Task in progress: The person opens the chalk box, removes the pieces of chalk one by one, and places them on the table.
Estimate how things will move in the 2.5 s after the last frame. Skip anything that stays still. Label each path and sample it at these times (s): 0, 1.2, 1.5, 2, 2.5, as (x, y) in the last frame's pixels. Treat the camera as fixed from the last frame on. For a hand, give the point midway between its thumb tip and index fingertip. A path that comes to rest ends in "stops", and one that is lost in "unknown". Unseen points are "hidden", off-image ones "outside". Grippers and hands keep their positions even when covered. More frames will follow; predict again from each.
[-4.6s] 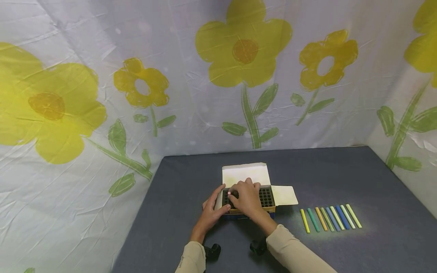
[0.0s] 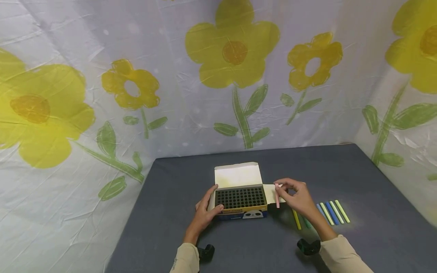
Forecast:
pink chalk stick: (277, 196) (301, 198) (312, 198) (329, 200) (341, 202)
right hand: (271, 186) (295, 188) (305, 187) (322, 189) (333, 191)

